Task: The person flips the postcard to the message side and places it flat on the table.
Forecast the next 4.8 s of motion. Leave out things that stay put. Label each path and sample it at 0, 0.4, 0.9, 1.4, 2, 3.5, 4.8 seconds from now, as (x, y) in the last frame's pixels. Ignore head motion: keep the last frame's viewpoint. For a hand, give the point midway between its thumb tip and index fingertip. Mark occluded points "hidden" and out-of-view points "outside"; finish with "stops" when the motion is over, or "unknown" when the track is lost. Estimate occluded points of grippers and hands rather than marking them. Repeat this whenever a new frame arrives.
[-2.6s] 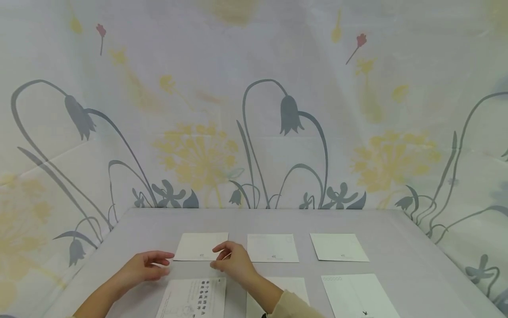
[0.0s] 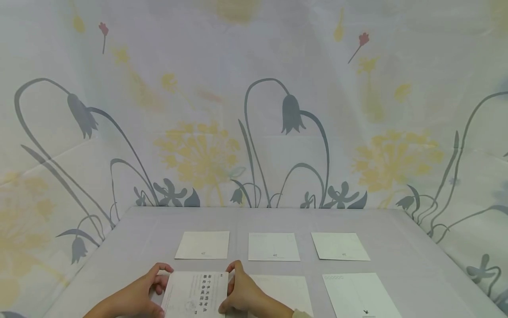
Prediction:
white postcard with printed characters: (194, 295) (193, 292) (193, 278) (192, 275) (185, 284) (188, 297) (188, 298)
left hand: (173, 289) (173, 282) (170, 279) (166, 278) (165, 277) (168, 284) unknown
right hand: (226, 289) (225, 286) (222, 281) (221, 275) (220, 277) (224, 284) unknown

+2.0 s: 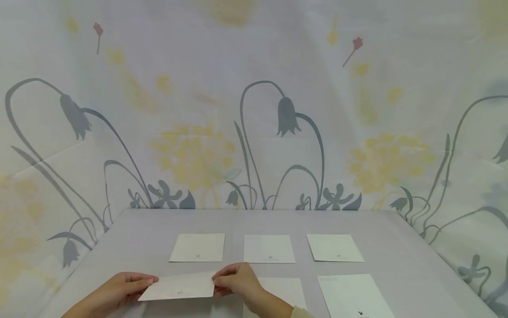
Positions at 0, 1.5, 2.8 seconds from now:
white postcard with printed characters: (179, 287) (183, 300) (183, 301)

